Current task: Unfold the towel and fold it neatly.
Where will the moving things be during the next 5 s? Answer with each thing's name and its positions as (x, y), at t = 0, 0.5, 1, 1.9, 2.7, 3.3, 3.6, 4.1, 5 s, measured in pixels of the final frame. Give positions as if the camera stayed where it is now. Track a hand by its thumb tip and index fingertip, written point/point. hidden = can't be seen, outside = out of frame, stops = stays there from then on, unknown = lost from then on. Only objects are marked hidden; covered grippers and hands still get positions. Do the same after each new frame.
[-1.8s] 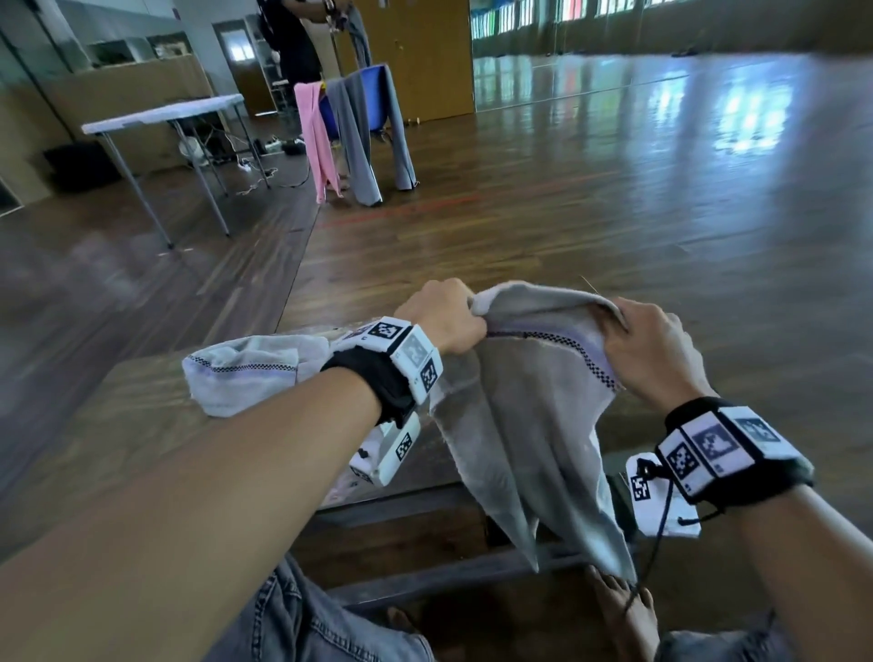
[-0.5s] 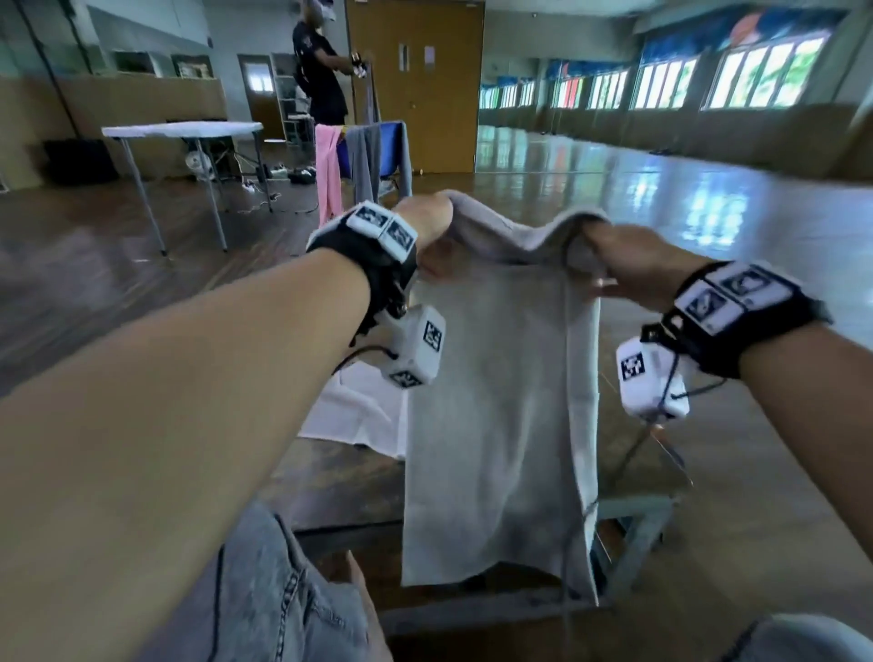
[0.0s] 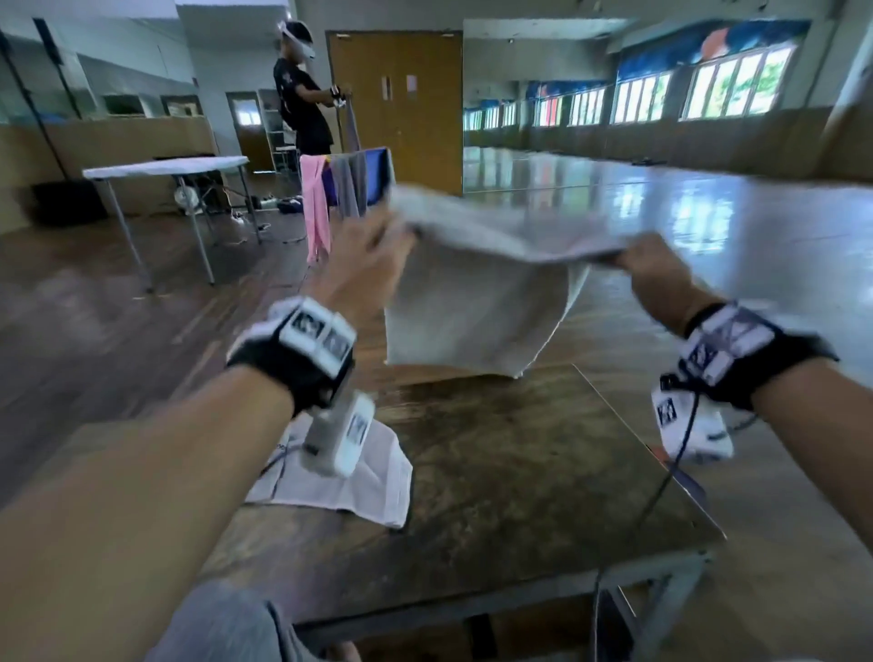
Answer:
light gray towel with checkered stripe: (484, 280) (480, 427) (477, 346) (456, 364) (531, 465) (534, 536) (527, 494) (521, 499) (523, 508)
left hand: (411, 226)/(420, 254) (403, 450)/(389, 464) (407, 314)/(416, 308) (402, 354)/(396, 369) (408, 436)/(395, 463) (429, 458)/(418, 489) (432, 384)/(425, 412) (449, 400)/(448, 408) (524, 446)/(507, 451)
right hand: (605, 273)/(579, 260) (585, 480)/(565, 468) (551, 323)/(541, 302) (541, 354)/(531, 363) (645, 429)/(644, 462) (626, 476)/(625, 499) (599, 403)/(609, 428) (573, 433)/(582, 428) (537, 429)/(523, 411)

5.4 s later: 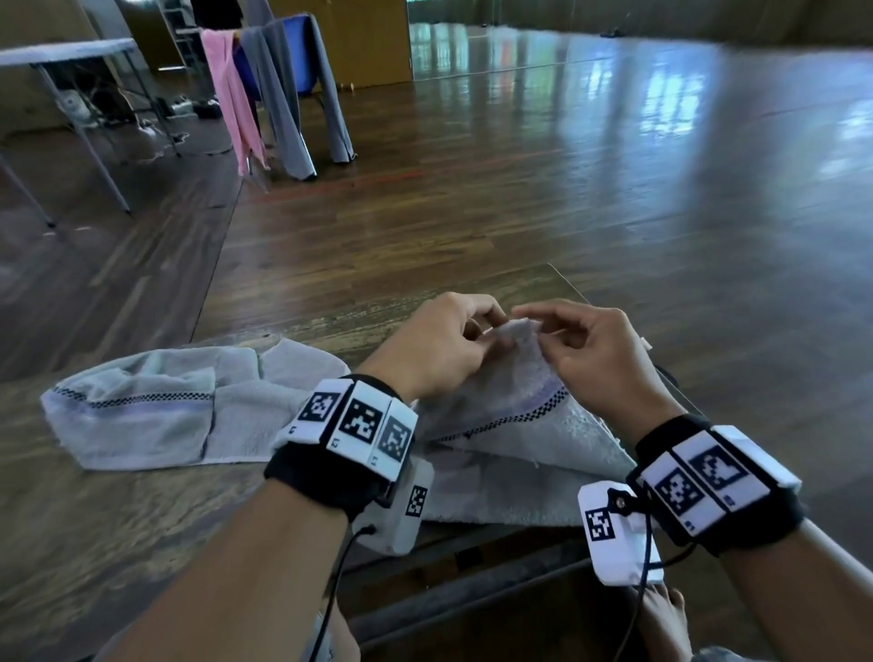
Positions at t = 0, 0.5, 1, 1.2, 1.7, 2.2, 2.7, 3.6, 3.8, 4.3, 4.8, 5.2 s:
light gray towel with checkered stripe: (507, 430) (509, 434) (521, 436) (523, 438) (528, 426) (523, 426) (527, 420) (522, 428) (519, 425) (518, 269) (524, 366) (529, 439)
left hand: (520, 329)/(512, 338) (500, 322)/(495, 324) (512, 327)/(500, 336) (513, 330)/(499, 339) (489, 361)/(459, 380) (432, 358)/(415, 378) (401, 321)/(408, 340) (397, 335)/(397, 347) (397, 321)/(386, 341) (367, 227)/(359, 240) (410, 382)/(403, 390) (404, 442)/(399, 447)
right hand: (536, 340)/(515, 315) (510, 329)/(509, 319) (522, 329)/(519, 317) (509, 328)/(512, 325) (568, 296)/(572, 295) (642, 296)/(650, 300) (661, 303)/(669, 305) (658, 316)/(661, 328) (651, 315)/(651, 324) (705, 240)/(698, 243) (669, 342)/(665, 345) (660, 410)/(666, 420)

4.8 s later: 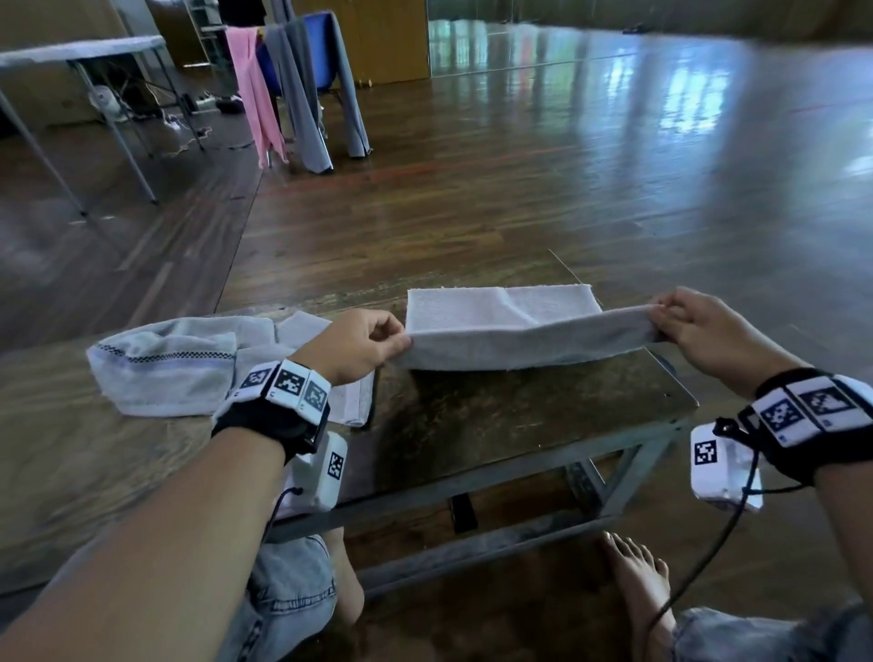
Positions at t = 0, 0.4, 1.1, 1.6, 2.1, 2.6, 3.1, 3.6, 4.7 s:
light gray towel with checkered stripe: (511, 330) (514, 394) (509, 385) (496, 283) (491, 335) (493, 334) (492, 337) (490, 337) (493, 345)
left hand: (409, 342)/(403, 349) (402, 393)/(398, 398) (409, 347)/(401, 356) (384, 260)/(384, 264) (394, 357)/(375, 360) (399, 356)/(373, 358) (387, 361)/(371, 357) (422, 375)/(425, 366) (447, 391)/(445, 372)
right hand: (645, 311)/(642, 314) (634, 372)/(640, 382) (586, 343)/(593, 344) (608, 250)/(611, 238) (598, 356)/(602, 355) (599, 354)/(620, 370) (606, 364)/(622, 378) (562, 371)/(560, 365) (557, 371)/(541, 357)

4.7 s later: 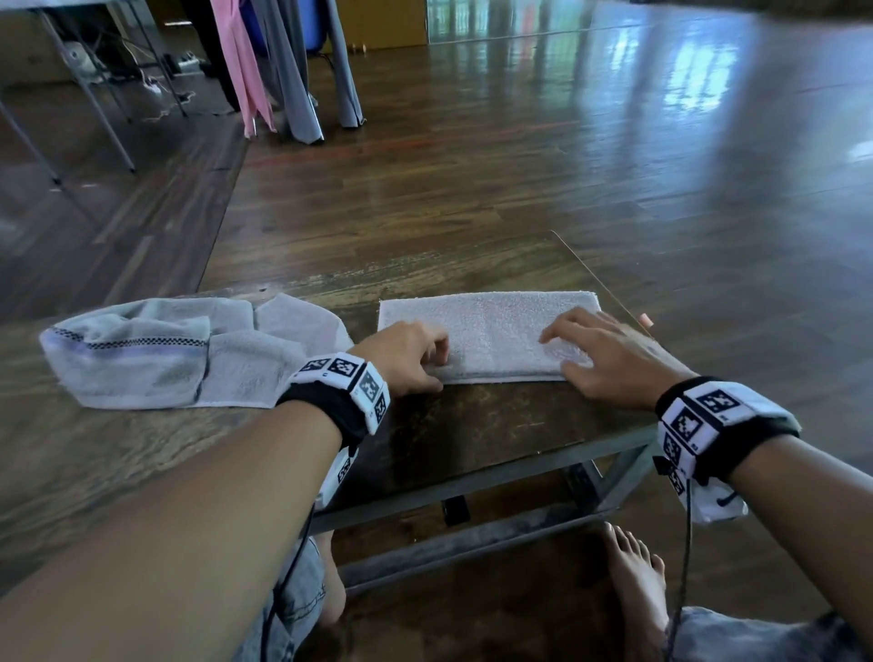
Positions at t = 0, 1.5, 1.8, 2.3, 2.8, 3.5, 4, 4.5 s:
light gray towel with checkered stripe: (491, 336) (482, 410) (487, 410) (483, 411) (489, 394) (473, 371) (473, 417) (484, 398)
left hand: (440, 385)/(439, 365) (454, 458)/(431, 369) (444, 460)/(416, 369) (450, 444)/(412, 368) (428, 412)/(403, 394) (386, 451)/(417, 404) (423, 394)/(396, 421) (433, 358)/(421, 390)
right hand: (561, 366)/(543, 350) (486, 434)/(502, 360) (541, 409)/(570, 351) (510, 447)/(502, 387) (516, 437)/(493, 392) (501, 447)/(475, 415) (504, 399)/(516, 409) (514, 365)/(534, 387)

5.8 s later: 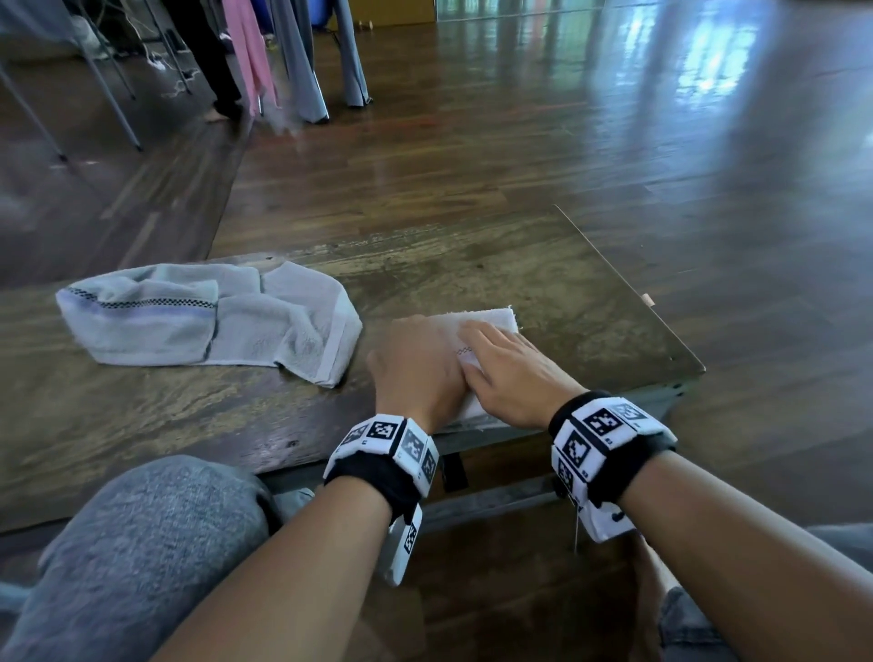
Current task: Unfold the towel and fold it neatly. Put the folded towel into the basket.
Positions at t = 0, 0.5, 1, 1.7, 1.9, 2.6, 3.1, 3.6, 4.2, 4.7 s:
light gray towel with checkered stripe: (467, 358) (458, 360) (458, 363) (462, 368) (458, 368) (463, 368) (255, 219) outside outside outside
left hand: (445, 347)/(439, 335) (439, 343)/(424, 311) (439, 349)/(419, 316) (415, 351)/(401, 316) (405, 351)/(387, 318) (441, 350)/(404, 361) (216, 171)/(220, 172) outside outside outside
right hand: (467, 361)/(459, 333) (454, 360)/(484, 314) (458, 361)/(492, 315) (497, 361)/(516, 321) (498, 361)/(516, 322) (497, 367)/(521, 333) (336, 226)/(379, 189) outside (120, 657)/(129, 603) (162, 661)/(175, 655)

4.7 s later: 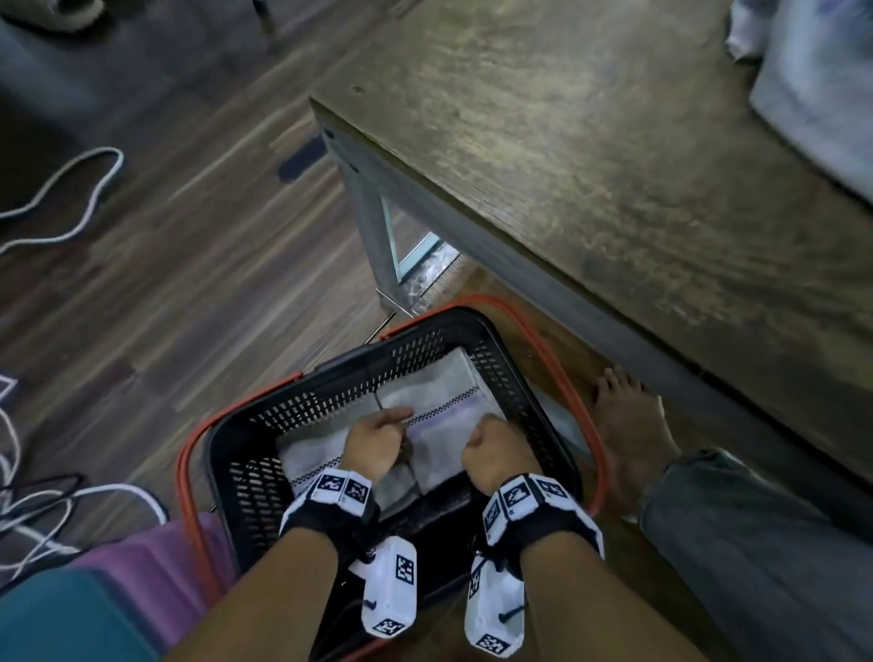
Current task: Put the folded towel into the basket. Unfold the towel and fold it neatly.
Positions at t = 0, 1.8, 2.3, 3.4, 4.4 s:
light gray towel with checkered stripe: (818, 82) outside outside outside outside
left hand: (393, 436)/(414, 420) outside outside outside unknown
right hand: (476, 444)/(476, 439) outside outside unknown

